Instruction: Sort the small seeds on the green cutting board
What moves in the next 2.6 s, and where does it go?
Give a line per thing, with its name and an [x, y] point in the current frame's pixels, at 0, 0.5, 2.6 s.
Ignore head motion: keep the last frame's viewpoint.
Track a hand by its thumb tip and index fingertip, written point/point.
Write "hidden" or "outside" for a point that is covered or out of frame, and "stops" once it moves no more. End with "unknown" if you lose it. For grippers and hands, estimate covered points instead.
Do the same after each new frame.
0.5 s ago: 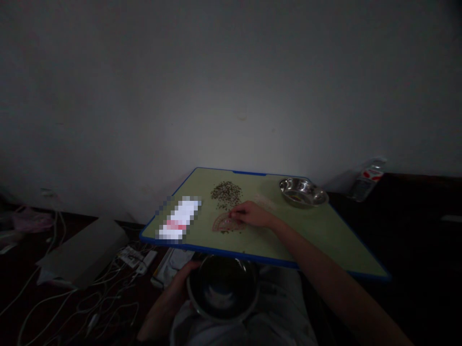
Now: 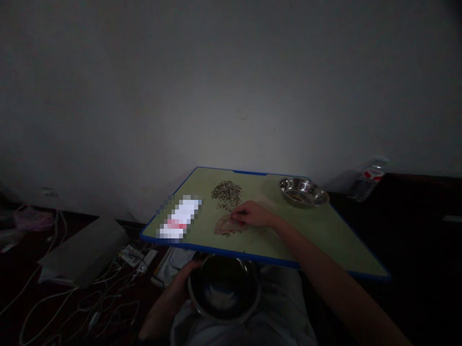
clear pink plastic protractor: [229, 226] [236, 226] [231, 241]
small batch of seeds: [230, 233] [234, 233] [230, 248]
right hand: [234, 218]/[234, 224] [242, 219]/[243, 225] [238, 234]/[246, 246]

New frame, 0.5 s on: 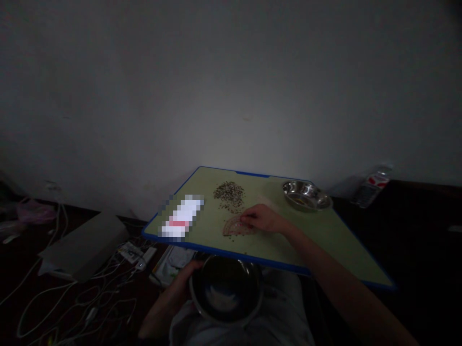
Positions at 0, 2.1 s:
clear pink plastic protractor: [238, 227] [232, 242]
small batch of seeds: [235, 235] [231, 249]
right hand: [243, 220]/[244, 227] [239, 235]/[247, 247]

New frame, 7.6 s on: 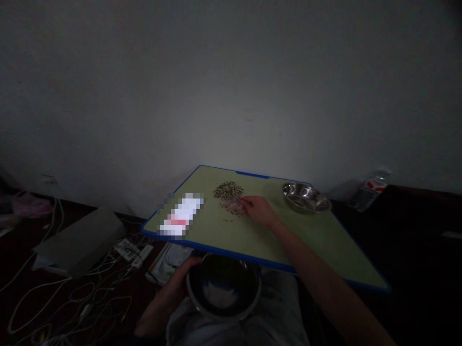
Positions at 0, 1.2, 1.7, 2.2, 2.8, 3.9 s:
clear pink plastic protractor: [235, 206] [231, 210] [229, 214] [230, 216] [245, 216] [238, 232]
small batch of seeds: [230, 211] [229, 217] [227, 222] [225, 225] [227, 228] [229, 241]
right hand: [242, 202]/[241, 209] [237, 208]/[236, 216] [236, 211]/[237, 220] [235, 213]/[234, 220] [250, 212]/[250, 218] [243, 229]/[244, 234]

